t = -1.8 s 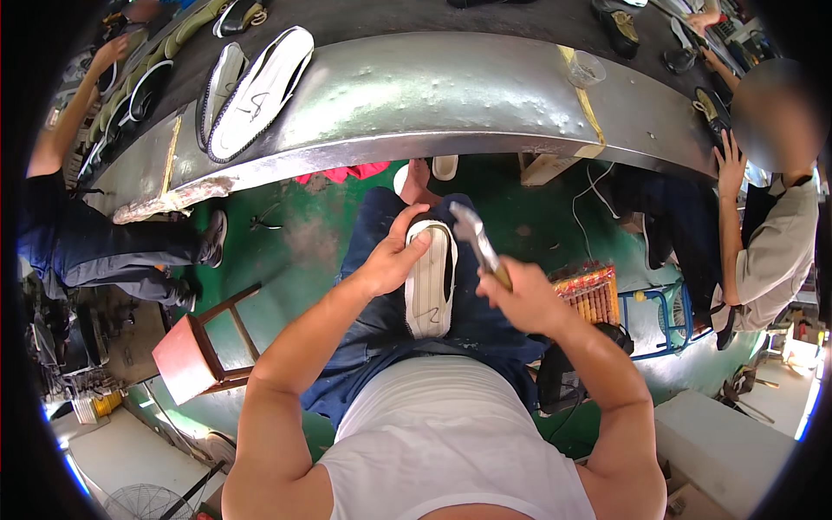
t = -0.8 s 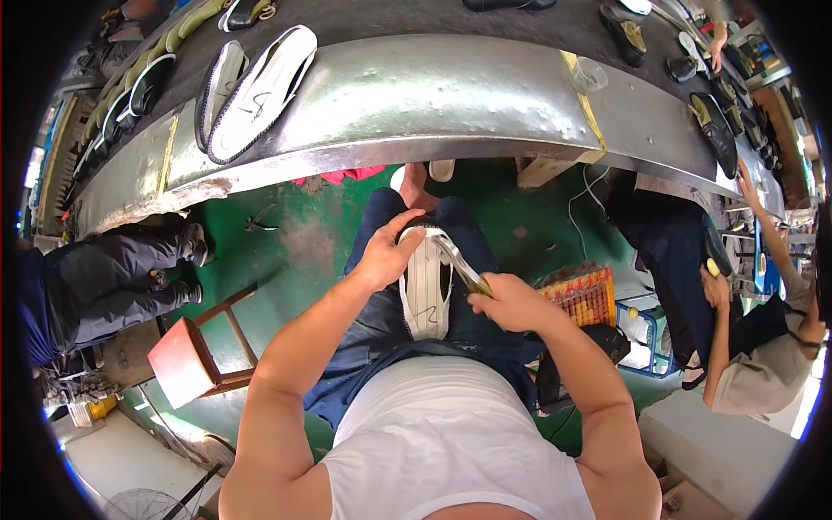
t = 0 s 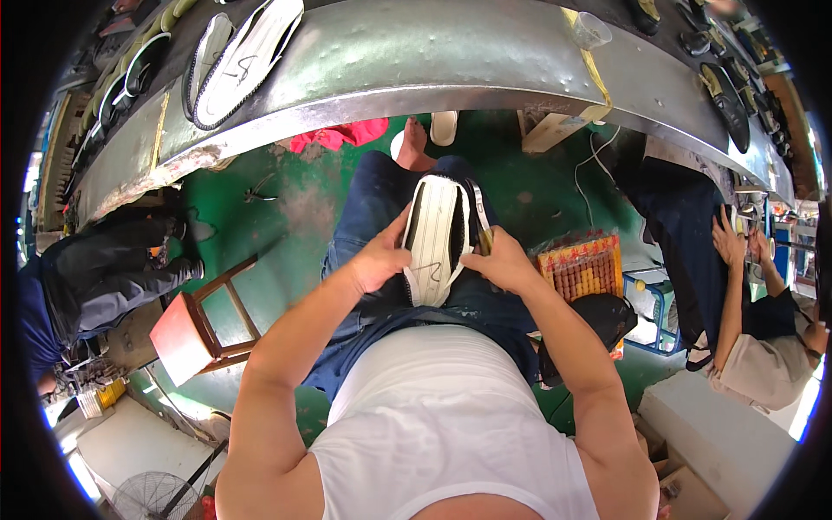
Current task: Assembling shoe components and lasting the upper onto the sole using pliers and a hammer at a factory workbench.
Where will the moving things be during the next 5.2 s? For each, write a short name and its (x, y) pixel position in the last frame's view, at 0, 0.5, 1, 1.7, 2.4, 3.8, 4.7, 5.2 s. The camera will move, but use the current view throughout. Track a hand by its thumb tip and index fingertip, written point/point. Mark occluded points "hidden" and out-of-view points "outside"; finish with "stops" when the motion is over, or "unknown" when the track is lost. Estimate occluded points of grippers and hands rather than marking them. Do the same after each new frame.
metal lasting pliers with hammer head: (482, 221) (454, 261) (451, 221) (452, 205) (501, 230) (457, 226) (472, 201) (453, 265)
black shoe with white insole: (435, 240) (446, 241) (437, 231) (434, 233) (413, 199) (440, 240) stops
left hand: (413, 265)/(425, 211) (416, 251)/(423, 229) (411, 228)/(407, 206) (418, 253)/(399, 225) (417, 149)/(404, 134) (420, 222)/(417, 222) (447, 220)/(432, 210) (447, 220)/(424, 211)
right hand: (464, 255)/(483, 248) (484, 275)/(486, 258) (471, 243)/(479, 230) (457, 225)/(473, 226) (493, 255)/(490, 252) (480, 252)/(497, 249) (476, 228)/(480, 236) (473, 285)/(481, 269)

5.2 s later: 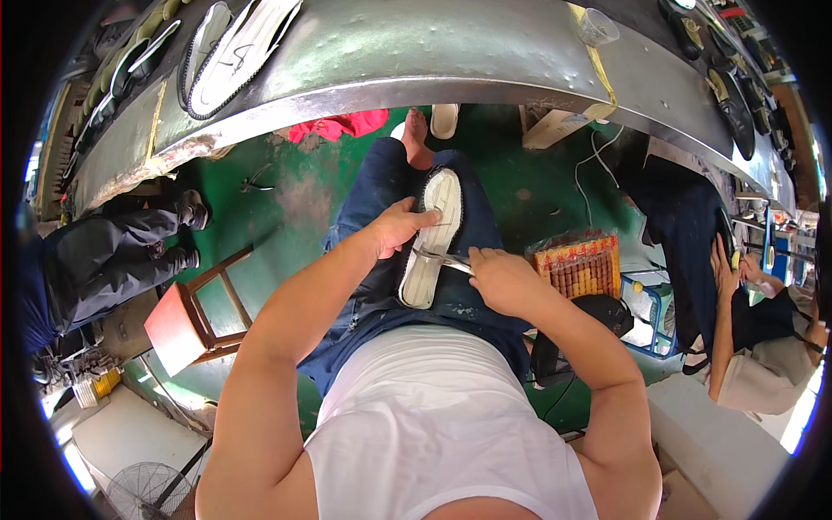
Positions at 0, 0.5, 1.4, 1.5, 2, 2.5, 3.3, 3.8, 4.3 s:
metal lasting pliers with hammer head: (449, 261) (461, 274) (468, 245) (493, 236) (492, 239) (491, 237) (456, 243) (450, 229) (477, 207)
black shoe with white insole: (430, 238) (439, 237) (430, 234) (415, 228) outside outside stops
black shoe with white insole: (242, 55) (242, 55) (242, 55) (242, 55) (242, 55) (244, 70) (415, 243) (419, 242) (428, 240)
left hand: (443, 215)/(421, 205) (437, 248)/(421, 204) (425, 267)/(402, 223) (402, 261)/(394, 218) outside outside/(280, 7) (409, 205)/(405, 165) (407, 200)/(413, 171) (426, 202)/(432, 174)
right hand: (468, 282)/(477, 267) (482, 298)/(488, 294) (474, 268)/(484, 274) (489, 260)/(488, 273) (493, 257)/(491, 271) (486, 261)/(493, 267) (458, 281)/(453, 267) (459, 254)/(464, 239) (477, 246)/(482, 235)

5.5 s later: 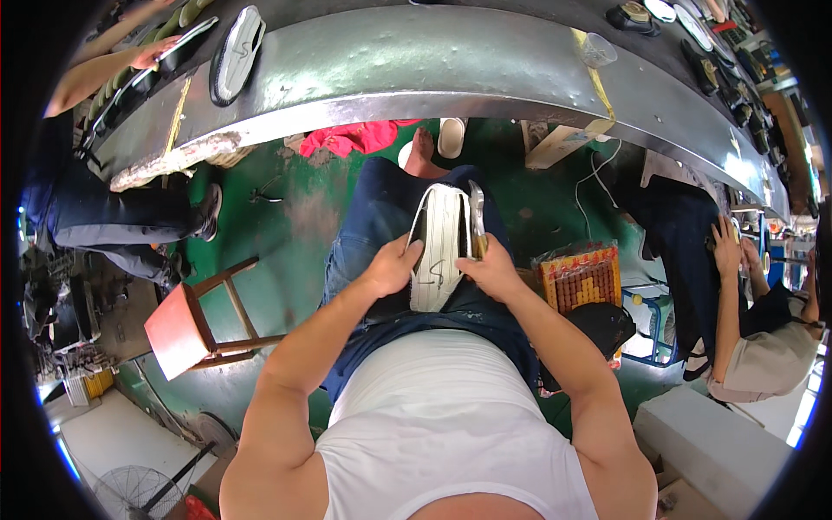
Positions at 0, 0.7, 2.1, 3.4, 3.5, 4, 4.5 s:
metal lasting pliers with hammer head: (477, 221) (459, 273) (462, 227) (464, 247) (458, 240) (447, 244) (475, 248)
left hand: (422, 246)/(421, 232) (417, 246)/(426, 239) (430, 269)/(409, 240) (429, 247)/(425, 241) (408, 225)/(415, 216) (417, 225)/(418, 213) (427, 231)/(432, 202)
right hand: (456, 255)/(473, 239) (487, 290)/(492, 279) (473, 250)/(486, 251) (480, 274)/(495, 275) (478, 264)/(494, 262) (452, 272)/(457, 274) (478, 260)/(474, 273)

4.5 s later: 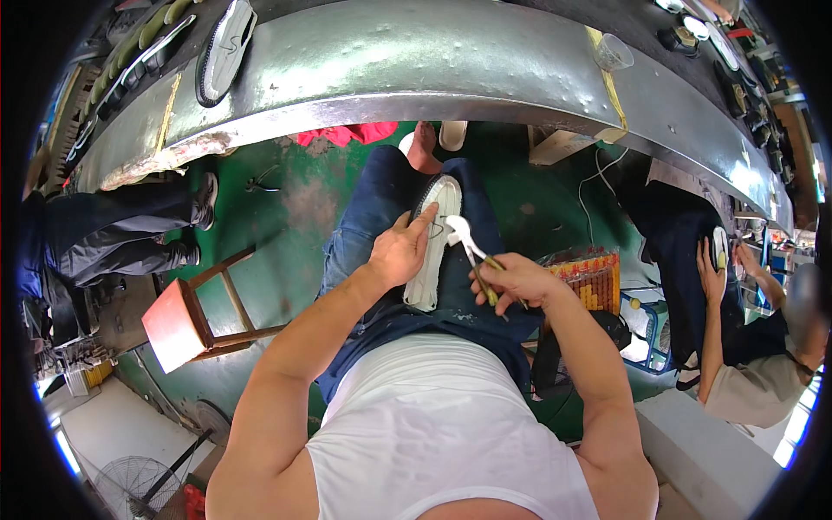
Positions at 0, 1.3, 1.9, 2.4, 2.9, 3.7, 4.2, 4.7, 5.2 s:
metal lasting pliers with hammer head: (473, 252) (435, 272) (460, 301) (461, 264) (492, 244) (512, 245) (511, 232) (518, 194) (510, 212)
black shoe with white insole: (432, 243) (433, 245) (440, 243) (436, 245) (415, 235) outside stops
black shoe with white insole: hidden hidden hidden hidden hidden outside outside outside (439, 214)
left hand: (423, 232)/(430, 202) (439, 236)/(432, 218) (434, 258)/(415, 224) (434, 280)/(404, 233) (392, 263)/(388, 223) outside outside outside (388, 159)/(376, 126)
right hand: (476, 266)/(471, 278) (467, 290)/(473, 280) (486, 314)/(490, 308) (468, 296)/(478, 294) (492, 253)/(482, 267) (516, 252)/(500, 268) (516, 239)/(502, 256) (524, 202)/(498, 214) (488, 268)/(472, 231)

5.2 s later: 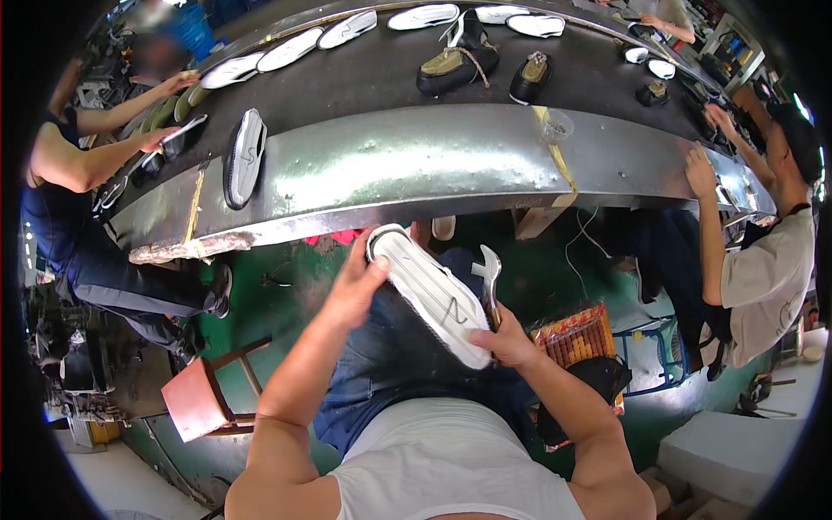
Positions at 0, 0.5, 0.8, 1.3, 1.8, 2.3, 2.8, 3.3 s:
metal lasting pliers with hammer head: (490, 286) (459, 322) (454, 313) (457, 309) (483, 274) (493, 300) (455, 341) (466, 322)
black shoe with white insole: (429, 295) (428, 320) (425, 322) (429, 319) (436, 316) (448, 318) (452, 319) (453, 313)
left hand: (385, 255)/(374, 229) (425, 295)/(421, 261) (414, 296)/(421, 267) (428, 287)/(432, 262) (434, 285)/(426, 264) (433, 350)/(428, 300) (421, 324)/(425, 310) (435, 330)/(434, 302)
right hand: (476, 334)/(461, 307) (462, 349)/(461, 347) (454, 337)/(455, 338) (466, 332)/(474, 327) (456, 308)/(478, 299) (491, 332)/(502, 322) (478, 354)/(483, 346) (485, 341)/(489, 329)

